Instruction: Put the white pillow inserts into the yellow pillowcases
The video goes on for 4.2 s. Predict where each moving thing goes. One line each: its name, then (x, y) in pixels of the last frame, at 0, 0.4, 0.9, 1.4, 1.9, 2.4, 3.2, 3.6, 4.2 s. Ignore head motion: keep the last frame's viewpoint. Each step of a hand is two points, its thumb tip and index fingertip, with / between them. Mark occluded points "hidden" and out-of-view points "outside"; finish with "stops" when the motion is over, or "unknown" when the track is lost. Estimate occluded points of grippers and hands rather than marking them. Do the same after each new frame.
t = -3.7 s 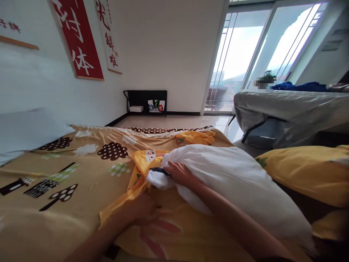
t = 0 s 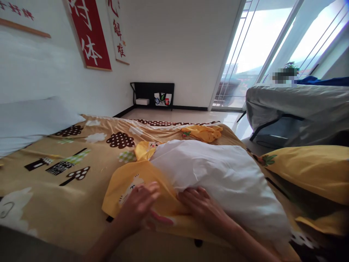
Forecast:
white pillow insert: (221, 177) (220, 175) (217, 176) (219, 177) (219, 178) (219, 175) (217, 171) (215, 171) (211, 168)
yellow rabbit pillowcase: (153, 191) (150, 193) (153, 195) (160, 194) (158, 198) (162, 197) (158, 198) (160, 198) (155, 199)
left hand: (153, 206)/(157, 191) (170, 207)/(164, 200) (178, 197)/(177, 196) (161, 194)/(164, 182) (140, 191)/(135, 193) (129, 178)/(125, 178) (124, 211)/(125, 222) (128, 190)/(129, 189) (125, 193)/(126, 199)
right hand: (189, 207)/(178, 201) (197, 191)/(183, 184) (186, 199)/(189, 202) (189, 210)/(184, 210) (173, 203)/(177, 200) (191, 197)/(200, 199) (184, 183)/(183, 184) (138, 179)/(140, 181) (129, 192)/(131, 189)

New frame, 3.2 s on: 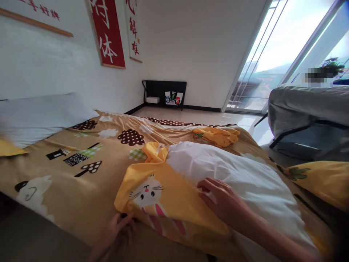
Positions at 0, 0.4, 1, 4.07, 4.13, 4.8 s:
white pillow insert: (240, 182) (234, 181) (231, 177) (233, 180) (232, 180) (232, 183)
yellow rabbit pillowcase: (169, 202) (170, 202) (165, 202) (166, 201) (166, 201) (163, 206)
left hand: (134, 211)/(133, 221) (137, 189)/(138, 188) (135, 193)/(135, 198) (132, 195)/(133, 191) (133, 198)/(133, 192) (132, 192)/(131, 195)
right hand: (200, 191)/(198, 191) (149, 180)/(150, 181) (139, 191)/(141, 189) (138, 184)/(139, 183) (138, 183)/(138, 183) (130, 188)/(134, 189)

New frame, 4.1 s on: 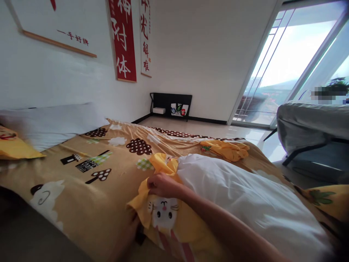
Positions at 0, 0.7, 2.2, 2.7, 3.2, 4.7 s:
white pillow insert: (248, 198) (249, 202) hidden (246, 198) (252, 209) (249, 204)
yellow rabbit pillowcase: (177, 217) (175, 222) (167, 205) (169, 205) (170, 211) (169, 217)
left hand: (143, 210)/(143, 204) (145, 203)/(142, 206) unknown
right hand: (149, 194)/(149, 194) (141, 199)/(144, 200) (180, 231)/(183, 234) (188, 224)/(190, 231) (187, 241)/(190, 235) (189, 232)/(190, 234)

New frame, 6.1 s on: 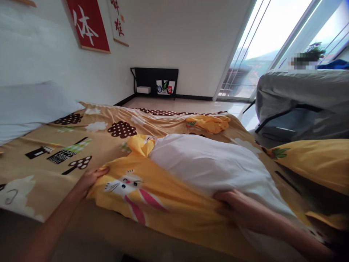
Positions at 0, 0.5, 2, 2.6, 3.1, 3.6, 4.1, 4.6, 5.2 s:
white pillow insert: (221, 171) (217, 172) (223, 175) (225, 176) (223, 178) (221, 177) (227, 179) (225, 178) (219, 184)
yellow rabbit pillowcase: (161, 196) (156, 202) (131, 175) (135, 170) (132, 179) (130, 181) (131, 180) (135, 180) (135, 178)
left hand: (112, 170)/(111, 173) (108, 178)/(108, 179) (158, 152)/(159, 150) (166, 132)/(165, 135) (155, 153)/(158, 152) (143, 156)/(152, 147) (150, 146)/(153, 145) (162, 149)/(167, 146) (167, 159)/(168, 162)
right hand: (217, 206)/(222, 210) (214, 205)/(211, 202) (170, 168)/(165, 164) (167, 172)/(165, 171) (167, 170)/(163, 168) (169, 168)/(161, 158) (162, 179)/(156, 176) (169, 167)/(163, 163) (183, 166)/(174, 158)

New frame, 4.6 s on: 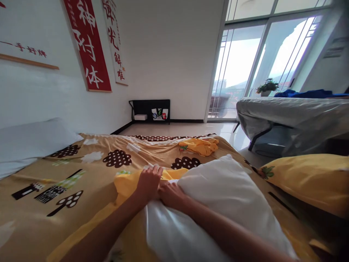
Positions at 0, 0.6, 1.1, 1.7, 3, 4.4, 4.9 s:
white pillow insert: (215, 204) (209, 211) (215, 212) (210, 215) (231, 203) (237, 202) (239, 202)
yellow rabbit pillowcase: (125, 215) (125, 212) (128, 202) (130, 204) (159, 175) (150, 200) (140, 197)
left hand: (153, 177)/(158, 173) (158, 187)/(159, 191) (169, 178)/(170, 177) (163, 181)/(165, 182) (133, 151)/(130, 151) (127, 171)/(125, 170) (117, 167)/(120, 169)
right hand: (160, 196)/(155, 192) (172, 194)/(164, 186) (171, 224)/(170, 221) (184, 189)/(182, 179) (215, 173)/(204, 166) (135, 160)/(136, 158) (136, 164)/(150, 162)

